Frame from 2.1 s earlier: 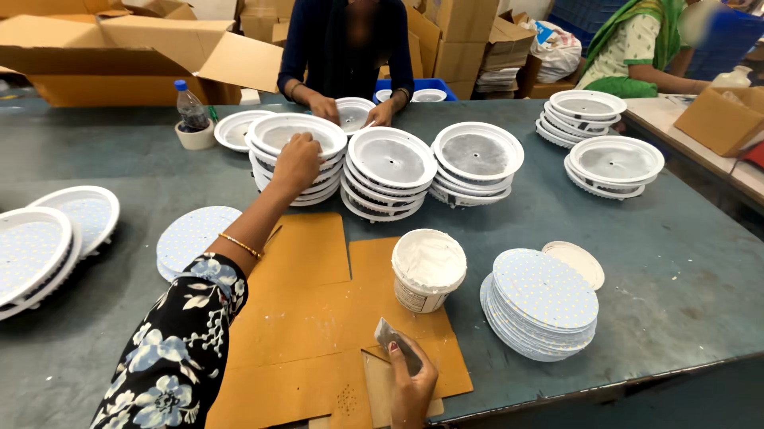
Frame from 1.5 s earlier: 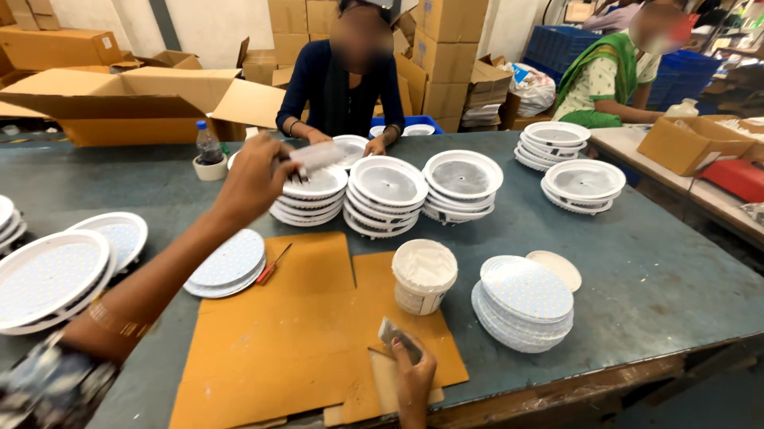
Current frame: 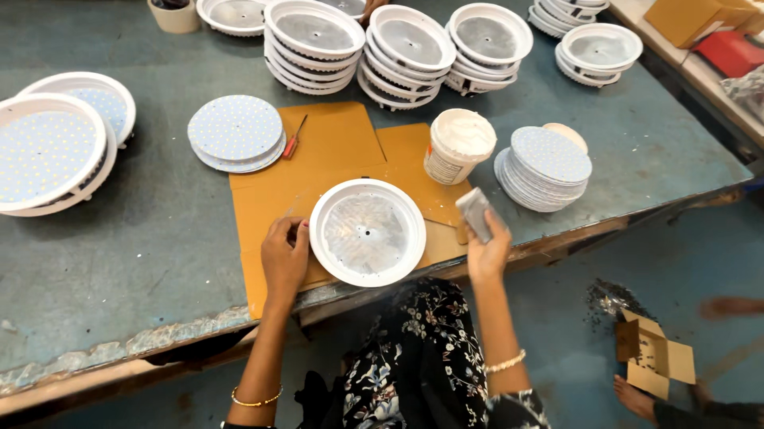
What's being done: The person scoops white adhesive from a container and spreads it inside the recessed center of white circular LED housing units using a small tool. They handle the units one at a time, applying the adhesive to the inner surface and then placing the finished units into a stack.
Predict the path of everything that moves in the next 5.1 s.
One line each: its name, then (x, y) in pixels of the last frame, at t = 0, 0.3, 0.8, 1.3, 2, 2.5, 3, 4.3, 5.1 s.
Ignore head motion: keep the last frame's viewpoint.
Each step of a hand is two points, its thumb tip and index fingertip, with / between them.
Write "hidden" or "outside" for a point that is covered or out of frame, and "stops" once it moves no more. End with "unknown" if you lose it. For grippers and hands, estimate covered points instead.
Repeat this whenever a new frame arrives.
small flat metal scraper: (475, 213) (469, 213) (475, 116) (462, 121) (468, 120) (473, 119) (469, 126) (452, 117) (380, 212)
left hand: (304, 224)/(303, 225) (303, 221)/(302, 221) (302, 223)/(301, 222) (300, 219)/(301, 220) (302, 218)/(304, 219) (304, 220)/(304, 221) (307, 217)/(308, 218) (302, 214)/(302, 215) (318, 216)/(309, 216)
right hand: (489, 214)/(484, 206) (483, 213)/(479, 205) (483, 120)/(476, 110) (458, 124)/(458, 125) (476, 123)/(467, 119) (475, 122)/(467, 100) (469, 127)/(470, 112) (457, 126)/(447, 110) (401, 251)/(383, 224)

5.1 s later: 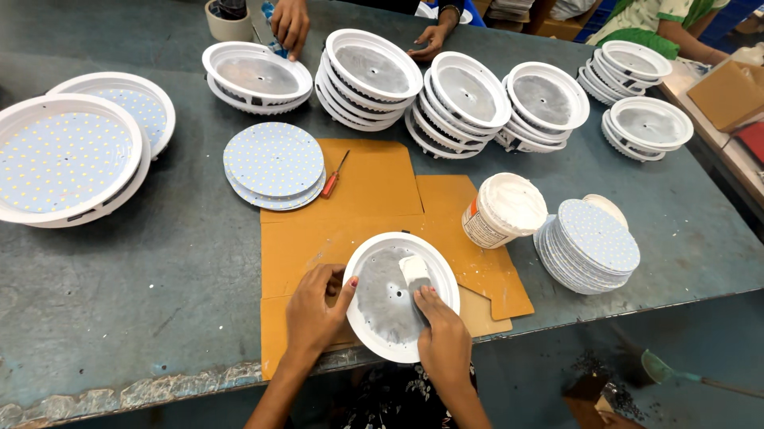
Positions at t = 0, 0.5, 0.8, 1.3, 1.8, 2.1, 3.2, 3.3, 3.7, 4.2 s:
white round LED housing: (400, 296) (406, 289) (403, 299) (401, 296) (409, 305) (418, 312) (405, 296) (406, 291) (409, 281) (420, 283)
small flat metal scraper: (417, 279) (428, 303) (425, 312) (427, 313) (436, 328) (450, 331) (422, 255) (423, 265) (407, 325) (440, 281)
left hand: (356, 279)/(344, 274) (366, 273)/(351, 273) (354, 252)/(349, 274) (351, 246)/(344, 275) (376, 258)/(384, 257) (396, 281)/(396, 268) (392, 255)/(374, 257) (395, 249)/(377, 252) (396, 228)/(382, 238) (408, 237)/(391, 241)
right hand: (434, 326)/(419, 293) (439, 327)/(430, 306) (435, 337)/(427, 315) (436, 340)/(431, 318) (446, 338)/(442, 319) (455, 343)/(455, 323) (415, 263)/(415, 248) (414, 271)/(411, 254) (422, 334)/(399, 319) (453, 295)/(440, 275)

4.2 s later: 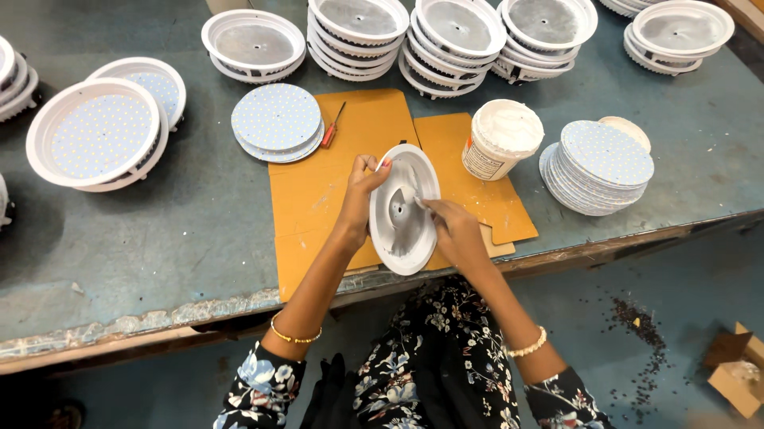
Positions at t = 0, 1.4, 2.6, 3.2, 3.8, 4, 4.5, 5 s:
white round LED housing: (403, 209) (402, 229) (412, 227) (414, 223) (418, 203) (418, 215) stops
small flat metal scraper: (425, 207) (441, 217) (410, 223) (445, 233) (422, 234) (432, 185) (439, 221) (435, 260)
left hand: (384, 165)/(372, 172) (382, 206)/(369, 214) (395, 196)/(383, 208) (394, 193)/(381, 203) stops
right hand: (439, 219)/(425, 202) (436, 224)/(426, 209) (410, 236)/(397, 213) (444, 237)/(438, 224) (422, 234)/(417, 219) (432, 198)/(422, 176) (444, 233)/(428, 213) (434, 261)/(421, 243)

